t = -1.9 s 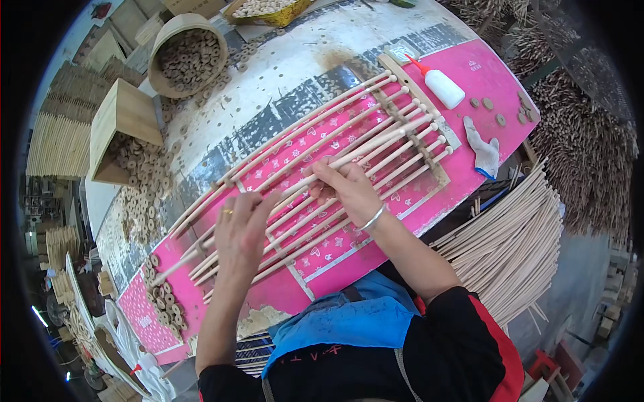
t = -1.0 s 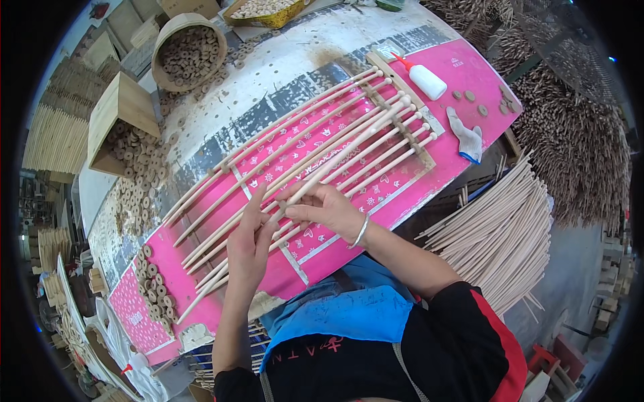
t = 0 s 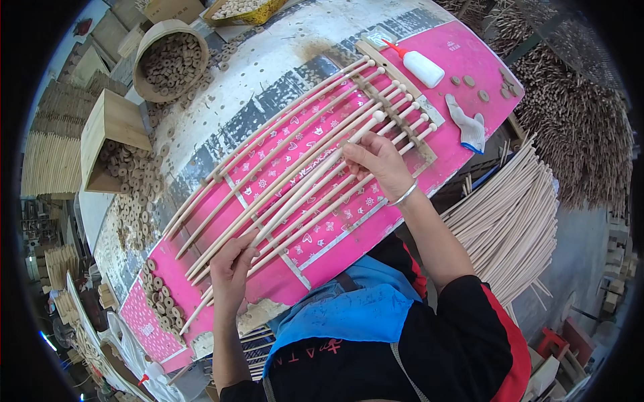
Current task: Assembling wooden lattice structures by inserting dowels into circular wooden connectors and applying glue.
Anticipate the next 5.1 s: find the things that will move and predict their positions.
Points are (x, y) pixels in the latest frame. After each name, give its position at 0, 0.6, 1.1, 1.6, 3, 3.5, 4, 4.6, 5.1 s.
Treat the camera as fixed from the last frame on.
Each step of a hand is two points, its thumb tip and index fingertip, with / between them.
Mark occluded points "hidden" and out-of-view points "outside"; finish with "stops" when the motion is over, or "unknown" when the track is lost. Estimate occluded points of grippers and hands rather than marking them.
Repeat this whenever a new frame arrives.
wooden dowel with ball tip: (281, 214) (286, 196) (285, 155) (281, 152) (285, 160) (281, 166) (270, 171) stops
wooden dowel with ball tip: (254, 144) (254, 144) (254, 144) (254, 144) (254, 144) (254, 144) (254, 144) (254, 144) (280, 174)
wooden dowel with ball tip: (250, 140) (250, 140) (250, 140) (250, 140) (250, 140) (250, 140) (253, 145) (242, 122) (229, 115)
brown wooden ring connector: (348, 147) (361, 133) (371, 87) (371, 85) (367, 84) hidden hidden hidden hidden
brown wooden ring connector: (217, 178) (217, 178) (217, 178) (217, 178) (217, 178) (217, 178) hidden hidden (224, 228)
brown wooden ring connector: (204, 184) (204, 184) (204, 184) hidden hidden hidden hidden (194, 161) (189, 151)
left hand: (253, 252)/(253, 232) (257, 231)/(258, 214) (280, 162)/(284, 149) (271, 162)/(273, 142) (275, 171)/(284, 150) (270, 170)/(280, 150) (238, 159)/(238, 140) (234, 161)/(237, 150) (217, 257)/(203, 236)
right hand: (344, 148)/(336, 142) (359, 130)/(362, 141) (381, 126)/(376, 129) (391, 114)/(382, 116) (389, 75)/(386, 69) (374, 93)/(367, 87) (387, 83)/(385, 77) (363, 116)/(359, 109) (317, 125)/(308, 138)

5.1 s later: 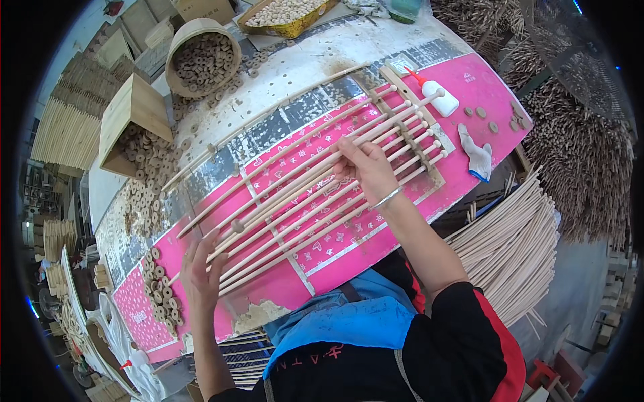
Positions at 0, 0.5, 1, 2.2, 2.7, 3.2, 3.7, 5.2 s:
wooden dowel with ball tip: (297, 184) (299, 198) (291, 213) (287, 221) (292, 214) (283, 198) (291, 163) (280, 171)
wooden dowel with ball tip: (252, 122) (252, 122) (252, 122) (252, 122) (252, 122) (252, 122) (252, 122) (289, 187)
brown wooden ring connector: (238, 226) (246, 239) (296, 210) (351, 162) (352, 158) (358, 143) (381, 112) hidden
brown wooden ring connector: (211, 149) (211, 149) (211, 149) (211, 149) (211, 149) (211, 149) (211, 149) (227, 249)
left hand: (227, 253)/(217, 231) (243, 253)/(241, 243) (288, 224)/(278, 192) (263, 253)/(263, 233) (263, 246)/(265, 227) (267, 212)/(273, 195) (303, 155)/(306, 144) (225, 251)/(230, 239)
right hand: (340, 141)/(329, 152) (345, 150)/(335, 163) (299, 197)/(289, 191) (356, 163)/(344, 157) (359, 164)/(354, 162) (369, 154)/(367, 154) (383, 157)/(377, 155) (309, 151)/(306, 160)

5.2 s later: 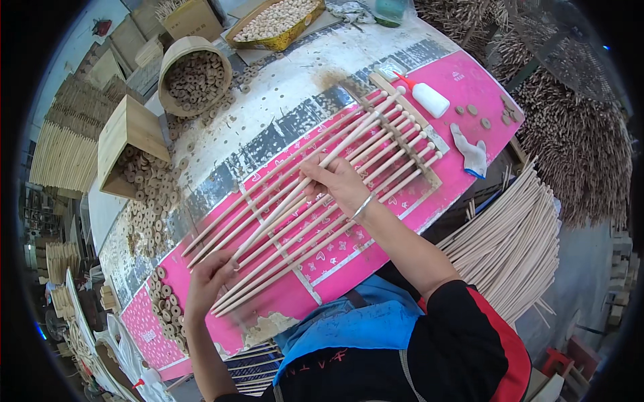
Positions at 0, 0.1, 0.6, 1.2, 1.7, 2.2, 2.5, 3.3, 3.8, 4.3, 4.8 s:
wooden dowel with ball tip: (289, 199) (291, 203) (286, 220) (284, 229) (286, 227) (286, 224) (264, 189) (271, 164) stops
brown wooden ring connector: (232, 264) (228, 275) (282, 231) (335, 171) (339, 167) (351, 162) (345, 120) (358, 99) (358, 98) hidden hidden
left hand: (230, 267)/(234, 255) (229, 280)/(232, 265) (272, 248)/(254, 208) (262, 268)/(255, 237) (261, 262)/(265, 245) (262, 251)/(264, 232) (258, 194)/(264, 179) (286, 152)/(292, 142) stops
right hand: (306, 163)/(303, 173) (308, 163)/(306, 175) (279, 218)/(273, 210) (332, 168)/(322, 166) (343, 172)/(332, 166) (346, 160)/(345, 171) (364, 143)/(359, 156) (388, 145)/(376, 152) (426, 113)/(420, 112) (366, 98)/(362, 93) (365, 101)/(362, 96)

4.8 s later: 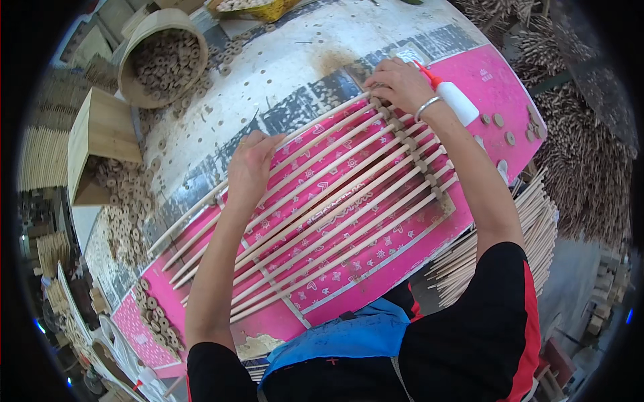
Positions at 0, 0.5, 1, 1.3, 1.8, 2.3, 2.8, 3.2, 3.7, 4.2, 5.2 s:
wooden dowel with ball tip: (260, 160) (246, 161) stops
white glue bottle with red nozzle: (456, 102) (453, 96) (349, 105) (187, 232) (179, 232) (181, 233) (183, 246) (188, 248) (186, 250) (191, 258) (194, 274)
left hand: (273, 150)/(281, 138) (257, 179)/(246, 152) (256, 195)/(229, 174) (261, 193)/(241, 176) (260, 191)/(235, 174) (262, 190)/(240, 173) (256, 191)/(237, 174) (255, 191)/(241, 173) (259, 191)/(243, 173) stops
right hand: (375, 92)/(371, 85) (450, 109)/(465, 91) (369, 117)/(367, 83) (210, 229)/(197, 195) (196, 227)/(189, 201) (197, 225)/(191, 201) (198, 239)/(192, 216) (202, 240)/(197, 215) (200, 242)/(195, 217) (205, 253)/(198, 230) (209, 267)/(200, 245)

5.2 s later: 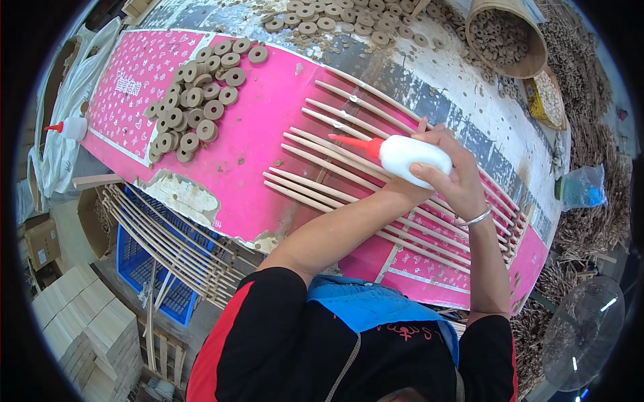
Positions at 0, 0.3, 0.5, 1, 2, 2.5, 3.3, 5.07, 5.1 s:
white glue bottle with red nozzle: (411, 159) (402, 161) (406, 165) (400, 167) (387, 185) (385, 188) (376, 191) (526, 255) (526, 255)
left hand: (458, 174)/(461, 146) (454, 177)/(456, 144) (455, 177)/(456, 141) (455, 179)/(455, 142) (455, 185)/(459, 141) (453, 188)/(458, 141) (448, 187)/(454, 142) (437, 166)/(447, 138) (437, 166)/(447, 138)
right hand: (415, 169)/(417, 143) (404, 172)/(408, 145) (409, 174)/(412, 148) (404, 177)/(406, 151) (396, 194)/(397, 163) (394, 197)/(394, 166) (386, 199)/(385, 171) (499, 197)/(505, 187) (488, 189)/(495, 177)

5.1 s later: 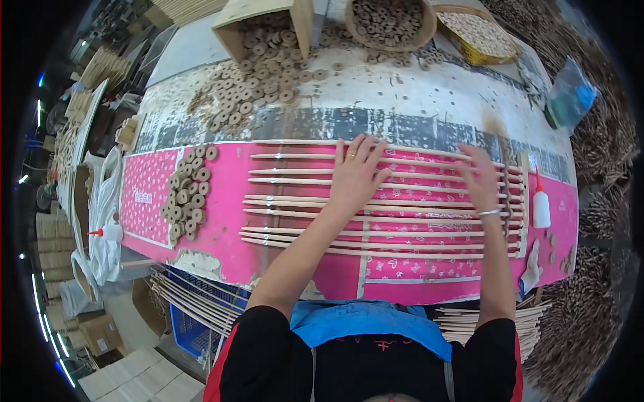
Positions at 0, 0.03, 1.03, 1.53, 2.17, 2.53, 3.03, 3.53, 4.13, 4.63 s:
brown wooden ring connector: hidden hidden (244, 106) (246, 127) (270, 128) (256, 132) (267, 131) (278, 134) (286, 136) (285, 137)
left hand: (387, 171)/(382, 142) (388, 171)/(383, 142) (249, 108)/(250, 102) (237, 128)/(245, 126) (263, 125)/(269, 129) (256, 130)/(263, 131) (244, 132)/(249, 135) (277, 144)/(278, 123) (284, 141)/(283, 123) (283, 102)/(291, 89)
right hand: (474, 165)/(476, 151) (456, 164)/(457, 148) (430, 150)/(430, 147) (434, 148)/(433, 144) (428, 145)/(430, 138) (418, 143)/(422, 141) (421, 143)/(423, 144) (426, 150)/(427, 146) (427, 146)/(429, 144) (432, 158)/(432, 153)

